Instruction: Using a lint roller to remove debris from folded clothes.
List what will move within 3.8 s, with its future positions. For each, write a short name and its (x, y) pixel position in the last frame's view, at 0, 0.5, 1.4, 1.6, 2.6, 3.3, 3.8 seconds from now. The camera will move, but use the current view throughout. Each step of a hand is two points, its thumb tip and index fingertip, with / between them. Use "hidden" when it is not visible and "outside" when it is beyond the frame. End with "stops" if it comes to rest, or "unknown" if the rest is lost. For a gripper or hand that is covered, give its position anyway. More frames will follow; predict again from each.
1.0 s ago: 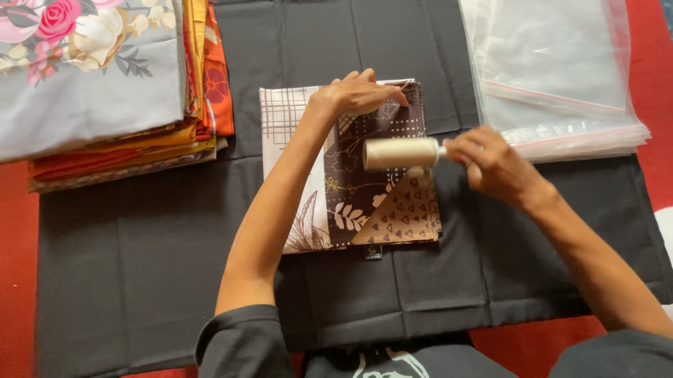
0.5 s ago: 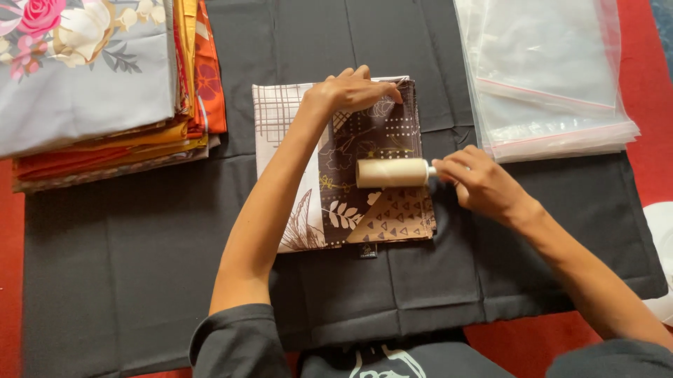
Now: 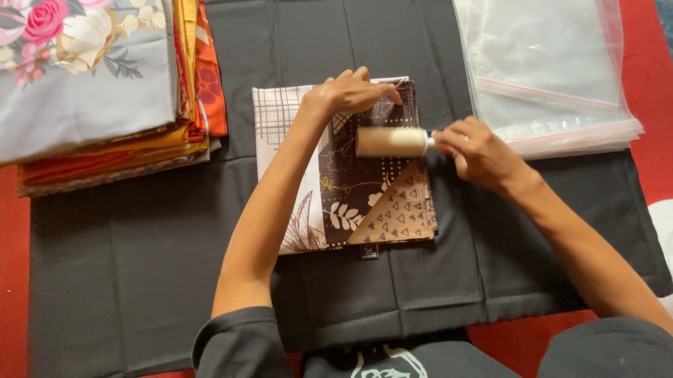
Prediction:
cream lint roller with white handle: (396, 142) (394, 115) (399, 169) (399, 138) (396, 161) (400, 164) (434, 133)
left hand: (397, 85)/(396, 100) (395, 87)/(397, 97) (392, 90)/(393, 99) (394, 89)/(396, 98) (394, 89)/(392, 100) (386, 87)/(391, 89) (259, 247)/(265, 238)
right hand: (449, 146)/(434, 139) (443, 117)/(439, 122) (445, 167)/(444, 173) (449, 140)/(446, 144) (443, 160)/(443, 166) (455, 166)/(440, 158) (480, 148)/(474, 133)

